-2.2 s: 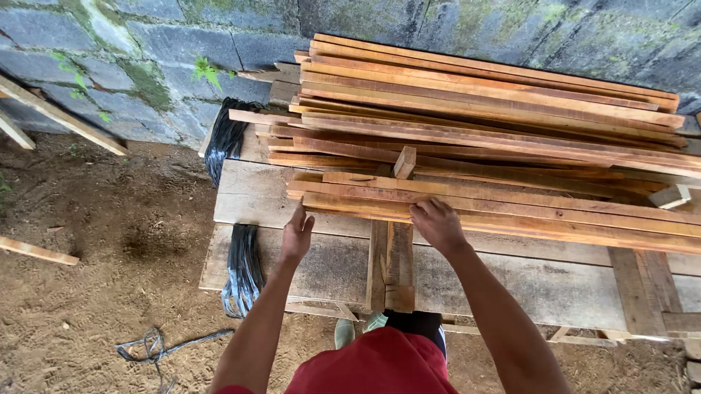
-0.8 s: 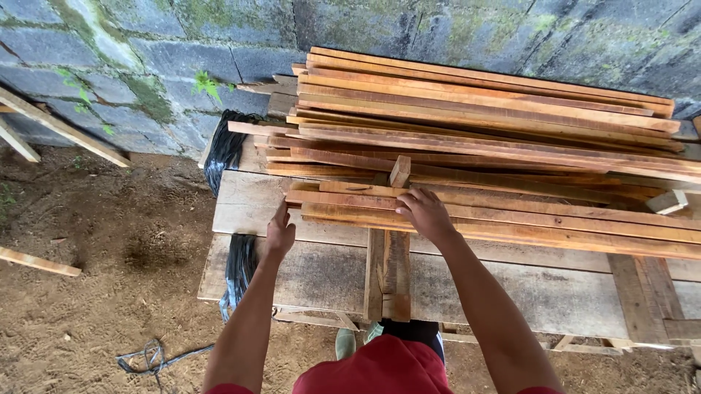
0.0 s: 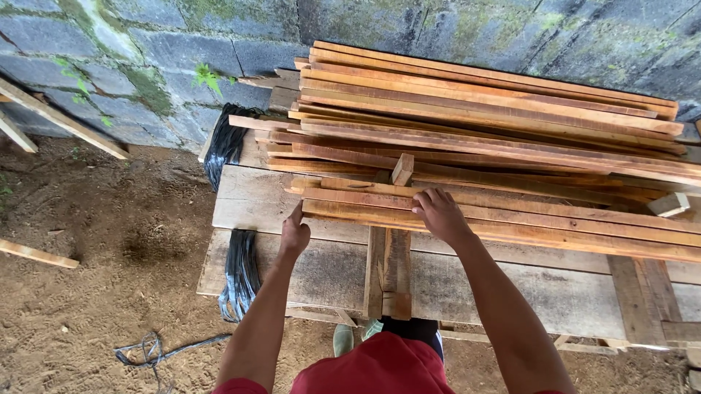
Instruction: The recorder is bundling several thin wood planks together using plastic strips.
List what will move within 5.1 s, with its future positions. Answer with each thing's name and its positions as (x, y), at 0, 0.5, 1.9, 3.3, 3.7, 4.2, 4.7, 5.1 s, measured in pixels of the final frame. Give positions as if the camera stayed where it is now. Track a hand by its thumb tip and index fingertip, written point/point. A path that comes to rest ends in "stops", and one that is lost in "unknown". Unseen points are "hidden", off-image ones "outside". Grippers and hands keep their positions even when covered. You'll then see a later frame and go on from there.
left hand: (304, 229)/(306, 198) (306, 225)/(304, 192) (291, 219)/(292, 183) (297, 193)/(303, 185) (298, 193)/(302, 185) (297, 190)/(304, 189) (297, 190)/(303, 190) (302, 195)/(310, 191)
right hand: (415, 210)/(417, 200) (414, 211)/(416, 201) (432, 203)/(432, 190) (427, 204)/(428, 192) stops

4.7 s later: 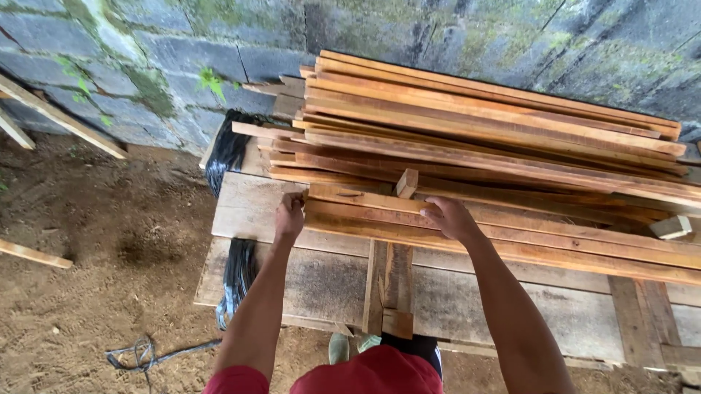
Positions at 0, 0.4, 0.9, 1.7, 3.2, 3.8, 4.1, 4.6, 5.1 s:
orange wood plank: (515, 251) (515, 251) (515, 251) (515, 251) (506, 252) (508, 241) (510, 244) (528, 254) (534, 257)
left hand: (298, 199)/(305, 198) (304, 204)/(311, 200) (304, 208)/(311, 198) (304, 207)/(309, 198) (401, 250)/(422, 216) (397, 234)/(406, 194) (430, 243)/(434, 198) (424, 249)/(439, 207) (431, 251)/(438, 207)
right hand: (425, 217)/(426, 202) (427, 216)/(426, 205) (425, 214)/(424, 207) (424, 214)/(422, 208) (415, 250)/(424, 207) (551, 259)/(575, 217) (551, 262)/(566, 221) (560, 271)/(566, 225) (566, 275)/(575, 227)

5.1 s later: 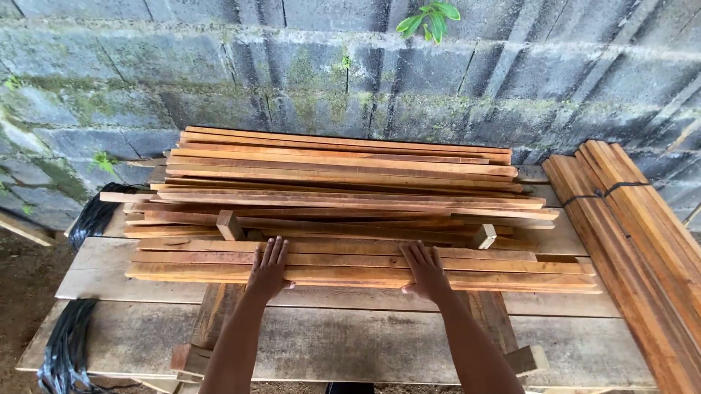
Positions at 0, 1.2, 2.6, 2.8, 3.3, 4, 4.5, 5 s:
orange wood plank: (361, 277) (354, 271) (358, 294) (354, 302) (350, 325) stops
left hand: (290, 286)/(286, 242) (276, 266)/(277, 278) (279, 299)/(281, 283) (273, 305)/(277, 291) (269, 329)/(272, 315) (267, 330)/(270, 312) (251, 329)/(258, 309) (291, 280)/(281, 288)
right hand: (404, 293)/(401, 246) (449, 275)/(441, 290) (442, 313)/(444, 302) (443, 314)/(444, 306) (447, 337)/(450, 330) (452, 339)/(452, 329) (459, 341)/(459, 334) (434, 296)/(440, 290)

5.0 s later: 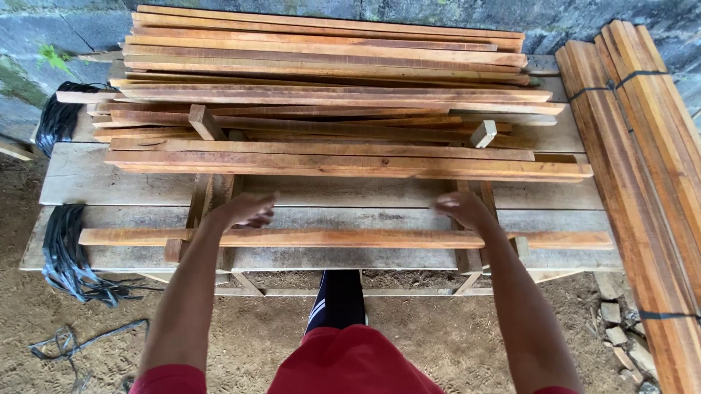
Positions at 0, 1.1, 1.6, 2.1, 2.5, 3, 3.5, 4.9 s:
wood plank with a dark knot: (348, 163) (343, 175) (345, 181) (345, 203) (344, 213) (344, 219) (347, 220) (341, 220)
left hand: (279, 195)/(271, 204) (264, 176)/(246, 189) (274, 196)/(275, 177) (274, 214)/(275, 199) (274, 224)/(271, 212) (288, 218)/(271, 215) (326, 254)/(315, 223) (276, 200)/(255, 214)
right hand: (430, 204)/(437, 198) (451, 168)/(476, 185) (422, 197)/(423, 183) (427, 216)/(430, 206) (429, 221)/(432, 218) (418, 216)/(427, 223) (385, 257)/(389, 227) (438, 206)/(454, 216)

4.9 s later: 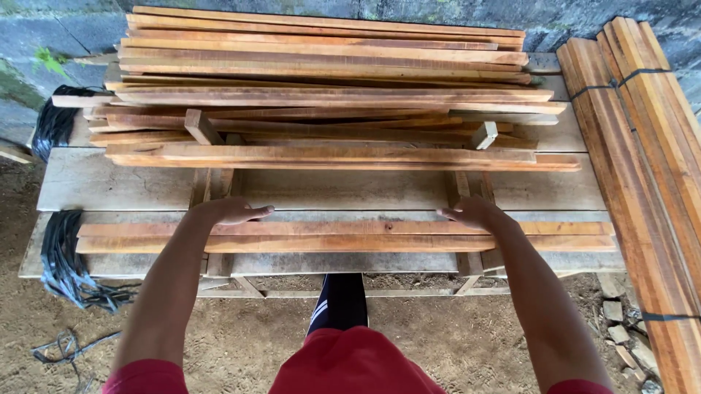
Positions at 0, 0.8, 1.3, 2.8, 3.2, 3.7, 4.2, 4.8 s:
orange wood plank: (345, 243) (345, 243) (345, 243) (346, 239) (343, 239) (335, 240) (326, 242) (317, 241)
wood plank with a dark knot: (346, 228) (346, 228) (346, 228) (347, 224) (343, 225) (335, 224) (326, 227) (316, 225)
stacked wood planks with a cracked end: (342, 156) (333, 164) (338, 174) (342, 211) (339, 212) (331, 211) (321, 213) (308, 211)
left hand: (275, 208)/(253, 222) (262, 182)/(262, 164) (263, 189)/(263, 174) (315, 212)/(306, 213) (311, 209)/(307, 214) (319, 215)/(314, 210) (206, 205)/(203, 208) (35, 184)/(68, 164)
right hand: (441, 213)/(457, 223) (418, 180)/(423, 167) (421, 188)/(427, 180) (364, 220)/(383, 212) (367, 209)/(377, 214) (360, 206)/(367, 213) (259, 206)/(272, 212) (260, 206)/(275, 213)

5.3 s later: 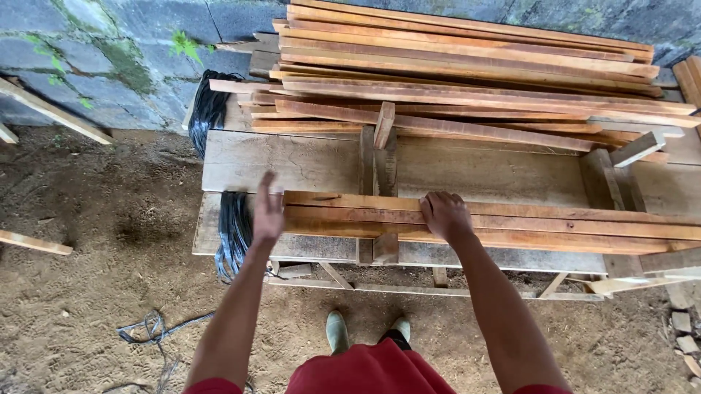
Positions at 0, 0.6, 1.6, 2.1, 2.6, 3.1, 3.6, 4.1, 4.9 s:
orange wood plank: (504, 239) (506, 242) (489, 237) (484, 236) (486, 236) (485, 237) (490, 244) stops
wood plank with a dark knot: (504, 223) (507, 226) (488, 221) (484, 220) (485, 220) (484, 222) (490, 228) stops
stacked wood planks with a cracked end: (502, 210) (505, 213) (485, 208) (482, 206) (484, 207) (483, 209) (489, 215) stops
black plastic strip: hidden hidden hidden hidden (229, 228) (228, 217) (259, 169) (368, 168) (369, 163)
left hand: (280, 188)/(272, 170) (331, 203)/(326, 192) (241, 219)/(235, 218) (243, 210)/(232, 209) (227, 197)/(228, 199) (225, 201)/(234, 207) (256, 129)/(270, 132) (290, 144)/(303, 145) (305, 166)/(309, 169)
right hand: (424, 200)/(431, 207) (422, 202)/(426, 194) (420, 201)/(424, 198) (420, 200)/(425, 200) (421, 199)/(425, 200) (421, 200)/(425, 200) (359, 182)/(354, 171) (396, 183)/(388, 192) (375, 173)/(371, 168)

